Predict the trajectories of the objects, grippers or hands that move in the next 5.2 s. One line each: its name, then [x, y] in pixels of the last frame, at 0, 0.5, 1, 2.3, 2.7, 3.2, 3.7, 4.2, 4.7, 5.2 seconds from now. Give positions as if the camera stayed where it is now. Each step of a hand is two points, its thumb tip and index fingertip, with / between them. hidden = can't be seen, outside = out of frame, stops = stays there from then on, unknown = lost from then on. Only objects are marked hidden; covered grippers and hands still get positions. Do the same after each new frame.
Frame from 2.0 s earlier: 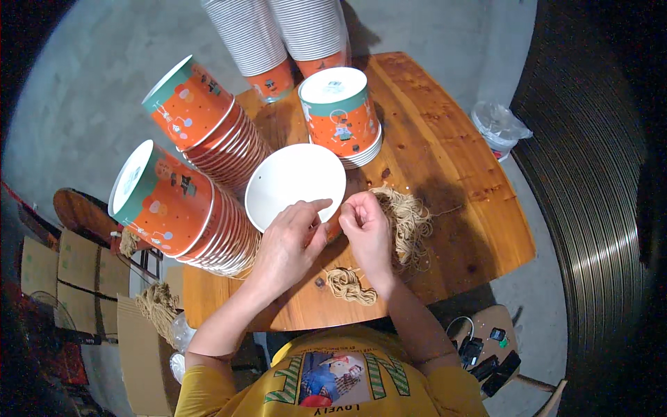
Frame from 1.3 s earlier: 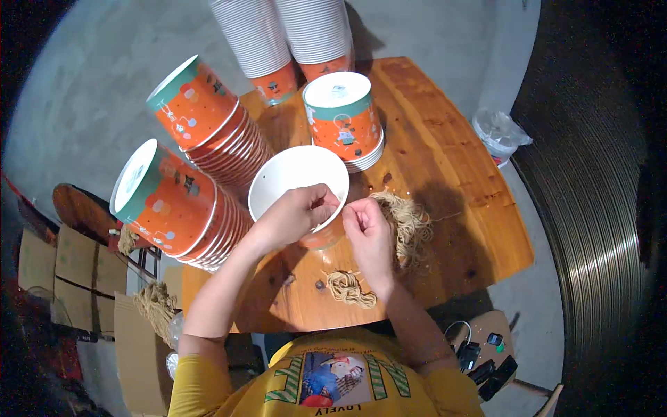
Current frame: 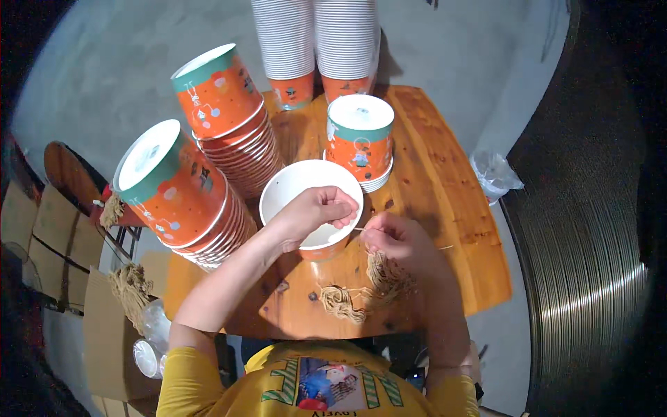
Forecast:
piece of tan twine: [359, 229] [359, 206] [365, 206] [352, 217] [354, 216] [360, 214] [353, 212] [354, 214] stops
left hand: [350, 209]/[353, 208] [358, 215]/[359, 214] [364, 216]/[367, 221] [355, 212]/[358, 209] [350, 215]/[355, 209] [352, 216]/[354, 206] [346, 208]/[349, 193] [349, 215]/[348, 208] stops
right hand: [367, 235]/[367, 238] [361, 210]/[364, 209] [369, 202]/[370, 204] [358, 219]/[358, 223] [360, 223]/[359, 219] [368, 215]/[367, 214] [363, 220]/[365, 221] [363, 219]/[365, 221] [366, 217]/[363, 219] [370, 213]/[365, 211]

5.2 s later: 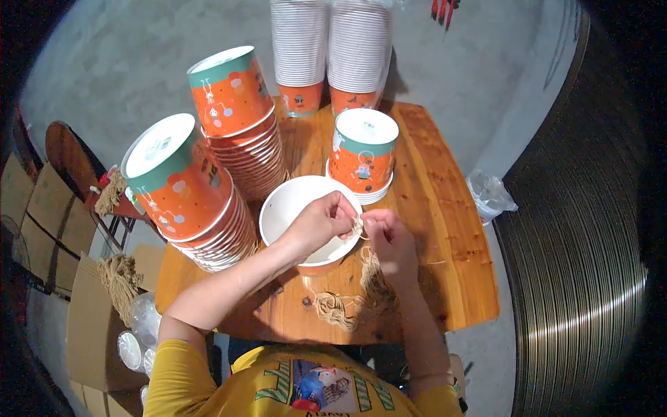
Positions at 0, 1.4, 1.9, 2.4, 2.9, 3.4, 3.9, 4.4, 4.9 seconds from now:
left hand: [351, 223]/[350, 219] [359, 226]/[355, 206] [358, 227]/[355, 207] [361, 230]/[361, 213] [351, 230]/[353, 225] [353, 223]/[353, 220] [351, 224]/[345, 220] [352, 221]/[347, 221] [352, 219]/[340, 216]
right hand: [369, 223]/[365, 221] [368, 228]/[371, 225] [367, 231]/[369, 223] [372, 226]/[371, 225] [376, 222]/[377, 222] [369, 227]/[371, 227] [372, 232]/[373, 234] [369, 232]/[371, 228] [368, 237]/[368, 231]

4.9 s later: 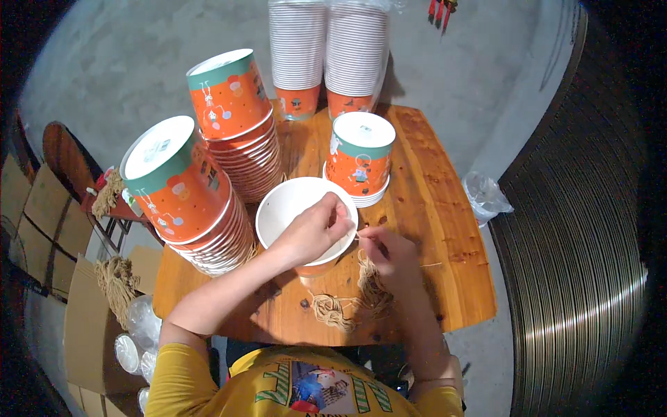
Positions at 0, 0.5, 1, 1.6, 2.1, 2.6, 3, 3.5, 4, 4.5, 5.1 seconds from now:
orange paper bucket with white interior: [306, 223] [319, 217] [319, 210] [317, 209] [344, 215] [339, 214] [328, 220] [328, 221] [333, 216] [334, 215] [321, 213]
piece of tan twine: [355, 236] [353, 221] [333, 217] [332, 224] [324, 214] [325, 200] [373, 198] [375, 216] [381, 219] [376, 217] [364, 219]
left hand: [350, 221]/[338, 219] [307, 261]/[312, 251] [334, 223]/[324, 225] [326, 252]/[325, 240] [314, 250]/[317, 241] [292, 232]/[298, 224] [288, 217]/[296, 206] [381, 256]/[380, 253] [358, 250]/[350, 248] [359, 245]/[356, 240] [332, 250]/[344, 226]
right hand: [366, 240]/[366, 234] [362, 220]/[360, 217] [346, 217]/[344, 212] [348, 191]/[348, 189] [338, 198]/[338, 202] [363, 165]/[357, 168] [426, 182]/[415, 181] [404, 204]/[392, 204] [400, 212]/[396, 207] [373, 247]/[371, 245] [362, 247]/[370, 244]

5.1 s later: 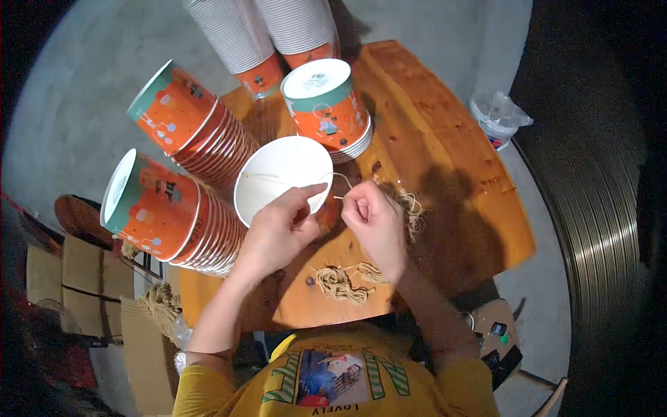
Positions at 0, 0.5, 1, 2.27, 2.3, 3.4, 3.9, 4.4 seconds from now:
orange paper bucket with white interior: [285, 186] [285, 187] [286, 188] [254, 199] [253, 198] [246, 206] stops
piece of tan twine: [340, 176] [341, 178] [341, 176] [327, 194] [327, 193] [327, 185] [345, 191] [339, 197]
left hand: [311, 221]/[318, 191] [309, 222]/[318, 191] [311, 216]/[318, 188] [323, 200]/[324, 191] [323, 199]/[324, 191] [332, 196]/[332, 196] [338, 201]/[338, 204] [335, 198]/[336, 194]
right hand: [348, 207]/[355, 202] [340, 207]/[347, 202] [335, 204]/[342, 200] [328, 207]/[335, 208] [329, 206]/[335, 207] [326, 190]/[331, 190] [345, 181]/[348, 180] [345, 202]/[345, 196]

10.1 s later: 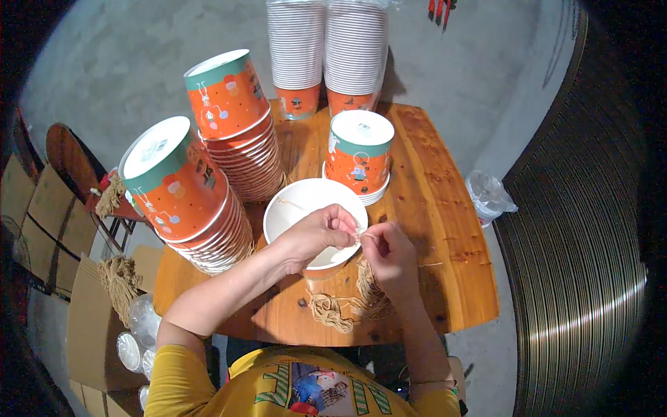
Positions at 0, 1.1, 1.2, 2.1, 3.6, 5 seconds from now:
orange paper bucket with white interior: [315, 225] [315, 225] [315, 225] [315, 225] [321, 218] [254, 292]
piece of tan twine: [359, 237] [361, 238] [361, 238] [362, 235] [336, 186] hidden
left hand: [355, 243]/[354, 226] [353, 242]/[351, 239] [352, 241]/[351, 238] [353, 236]/[348, 235] [328, 247]/[323, 248] [259, 233]/[269, 196]
right hand: [366, 238]/[370, 239] [371, 236]/[373, 233] [371, 236]/[373, 233] [367, 243]/[371, 240] [356, 208]/[357, 204] [351, 248]/[349, 244]

